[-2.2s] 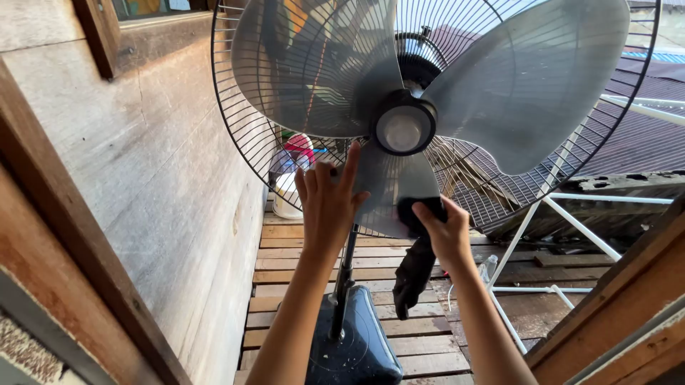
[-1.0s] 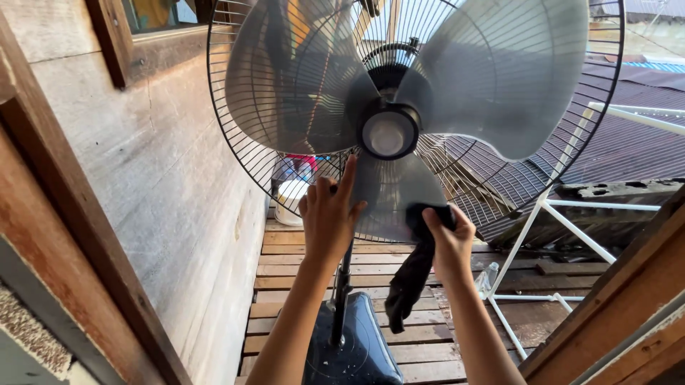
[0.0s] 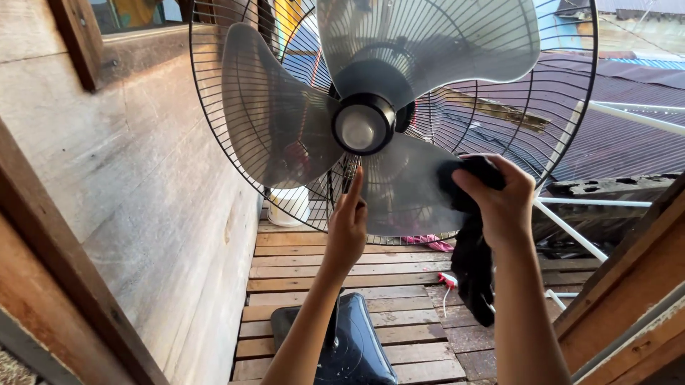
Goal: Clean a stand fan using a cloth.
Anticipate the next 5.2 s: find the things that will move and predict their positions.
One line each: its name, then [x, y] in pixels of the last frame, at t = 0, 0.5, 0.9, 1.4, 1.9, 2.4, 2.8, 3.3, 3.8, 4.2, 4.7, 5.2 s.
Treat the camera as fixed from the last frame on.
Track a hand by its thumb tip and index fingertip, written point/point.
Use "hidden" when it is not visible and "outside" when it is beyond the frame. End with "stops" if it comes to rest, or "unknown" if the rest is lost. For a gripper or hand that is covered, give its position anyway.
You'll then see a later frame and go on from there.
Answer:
black cloth: [471, 237] [448, 243] [402, 226] [390, 245] [344, 270] [303, 261] [312, 250] [376, 232] [335, 210] [349, 224] [336, 249] [350, 226]
stand fan with three grey blades: [363, 126] [358, 131] [363, 131] [378, 128] [384, 124] [387, 121] [387, 121] [385, 128] [390, 120] [402, 124] [391, 124] [389, 125]
left hand: [364, 206]/[358, 170] [359, 209]/[359, 184] [414, 227]/[343, 176] [411, 218]/[344, 169] [392, 215]/[335, 162] [293, 243]/[272, 216] [306, 239]/[294, 207] [311, 209]/[314, 200] [302, 210]/[306, 201] [305, 205]/[307, 200] [300, 206]/[304, 201] [299, 210]/[303, 203]
right hand: [458, 176]/[466, 162] [503, 184]/[461, 174] [426, 194]/[418, 179] [398, 197]/[368, 191] [376, 210]/[337, 194] [327, 223]/[301, 221] [328, 212]/[321, 189] [376, 183]/[378, 160] [317, 191]/[304, 165] [349, 198]/[337, 173] [343, 233]/[323, 213] [326, 205]/[318, 178]

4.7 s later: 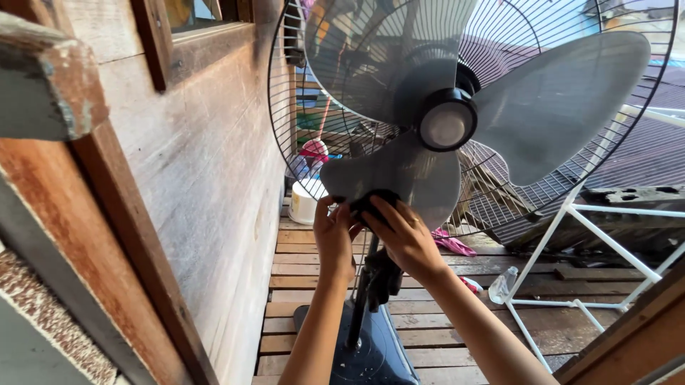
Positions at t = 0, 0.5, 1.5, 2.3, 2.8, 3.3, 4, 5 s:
black cloth: [379, 248] [395, 225] [480, 224] [453, 249] [464, 181] [433, 250] [467, 225] [435, 248]
stand fan with three grey blades: [445, 123] [444, 124] [447, 127] [455, 120] [453, 124] [444, 119] [446, 125] [459, 123]
left hand: [342, 204]/[346, 199] [342, 207]/[345, 200] [327, 182]/[311, 159] [374, 202]/[347, 186] [371, 212]/[375, 208] [378, 216]/[380, 212] [370, 218]/[373, 215] [362, 203]/[365, 202]
right hand: [385, 233]/[367, 212] [370, 203]/[366, 176] [526, 147]/[523, 118] [474, 198]/[478, 172] [455, 182]/[466, 151] [425, 182]/[417, 151] [457, 192]/[463, 157] [452, 208]/[446, 178]

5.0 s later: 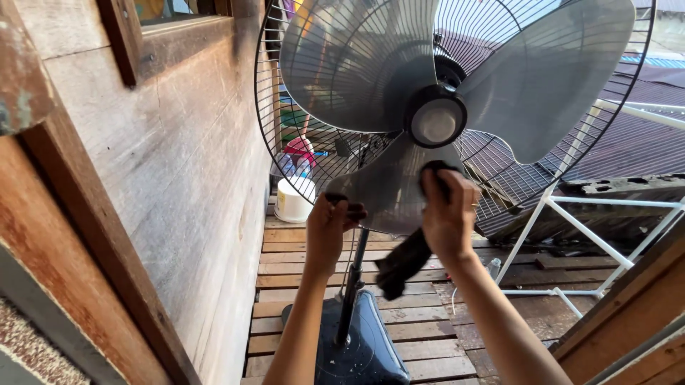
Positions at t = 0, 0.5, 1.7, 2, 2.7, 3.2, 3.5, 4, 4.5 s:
black cloth: [415, 244] [432, 237] [395, 218] [394, 226] [405, 224] [409, 227] [414, 226] [417, 220] [412, 223]
stand fan with three grey blades: [437, 119] [421, 127] [412, 125] [415, 124] [415, 128] [415, 128] [420, 128] [407, 122] [415, 127]
left hand: [343, 201]/[346, 200] [319, 198]/[298, 173] [387, 177]/[334, 124] [398, 174]/[370, 126] [413, 190]/[371, 139] [410, 192]/[374, 138] [404, 192]/[375, 136] [399, 189]/[371, 132] [394, 190]/[373, 133]
right hand: [432, 204]/[425, 174] [445, 190]/[446, 176] [416, 167]/[406, 153] [424, 164]/[409, 149] [436, 160]/[421, 161] [429, 176]/[411, 151] [424, 175]/[419, 158] [431, 175]/[430, 163] [413, 184]/[408, 165]

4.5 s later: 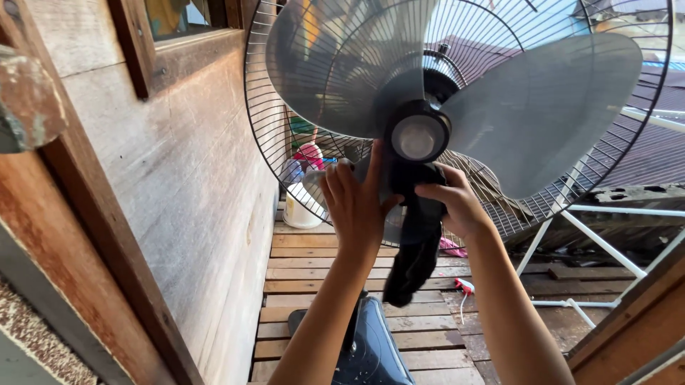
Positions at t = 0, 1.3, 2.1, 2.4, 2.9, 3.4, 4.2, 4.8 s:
black cloth: [417, 230] [429, 232] [402, 257] [354, 202] [407, 260] [426, 247] [382, 225] [415, 245]
stand fan with three grey blades: [418, 135] [430, 130] [429, 127] [422, 120] [434, 129] [428, 130] [427, 134] [424, 129]
left hand: [399, 196]/[377, 141] [340, 199]/[345, 199] [336, 199]/[350, 194] [314, 200]/[344, 182] [347, 200]/[348, 190] [350, 175]/[313, 146] [370, 189]/[334, 153] [366, 189]/[335, 151]
right hand: [418, 191]/[412, 172] [428, 199]/[427, 184] [411, 204]/[400, 181] [350, 206]/[345, 182] [412, 214]/[412, 200] [437, 194]/[439, 188] [418, 174]/[403, 165] [436, 198]/[426, 191]

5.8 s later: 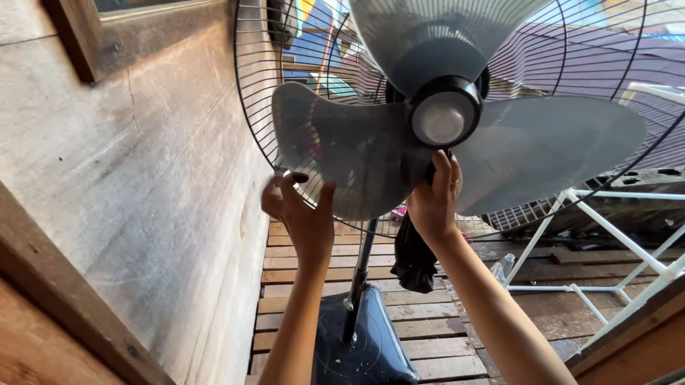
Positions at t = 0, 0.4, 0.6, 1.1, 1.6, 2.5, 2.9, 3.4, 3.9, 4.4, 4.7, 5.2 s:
black cloth: [415, 246] [412, 247] [410, 242] [407, 268] [406, 253] [389, 273] [399, 249] [405, 264] [408, 269] [402, 265] [407, 270] [412, 260]
stand fan with three grey blades: [444, 115] [455, 109] [450, 102] [434, 116] [432, 124] [422, 108] [445, 113] [427, 111] [422, 112] [428, 110] [432, 109] [429, 116]
left hand: [332, 183]/[307, 180] [317, 167]/[309, 172] [315, 161]/[309, 167] [297, 166]/[293, 167] [296, 168]/[291, 168] [292, 167]/[286, 165] [339, 209]/[319, 198] [350, 207]/[340, 202] [349, 208]/[336, 200] [350, 205]/[337, 199] [350, 210]/[337, 202] [351, 208]/[334, 195]
right hand: [412, 178]/[412, 165] [406, 173]/[413, 153] [412, 195]/[404, 172] [395, 186]/[398, 166] [391, 177]/[393, 166] [389, 210]/[383, 183] [399, 209]/[393, 184] [405, 187]/[404, 167] [405, 185]/[402, 164] [404, 192]/[403, 175] [414, 174]/[421, 158] [410, 175]/[418, 155]

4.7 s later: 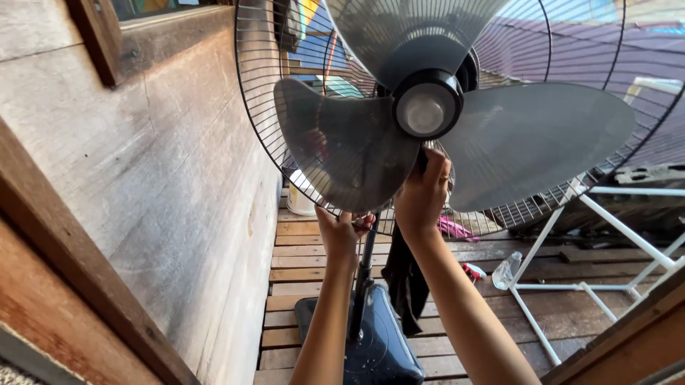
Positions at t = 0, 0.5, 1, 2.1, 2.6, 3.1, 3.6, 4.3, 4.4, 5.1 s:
black cloth: [404, 262] [407, 253] [400, 245] [400, 270] [396, 260] [406, 269] [400, 267] [370, 238] [373, 241] [381, 242]
stand fan with three grey blades: [426, 107] [424, 113] [418, 111] [422, 107] [413, 108] [418, 107] [422, 116] [446, 109] stops
left hand: [348, 206]/[337, 198] [349, 203]/[333, 191] [345, 206]/[325, 194] [345, 209]/[328, 195] [342, 208]/[323, 196] [347, 206]/[329, 196] [346, 222]/[333, 209] [319, 164]/[307, 167] [319, 165]/[308, 168] [320, 167]/[314, 171]
right hand: [409, 170]/[416, 155] [405, 171]/[412, 151] [404, 185]/[405, 164] [411, 198]/[411, 183] [406, 200]/[407, 187] [406, 197]/[405, 178] [401, 193]/[404, 177] [385, 185]/[394, 153] [382, 180]/[395, 149] [385, 178]/[389, 150]

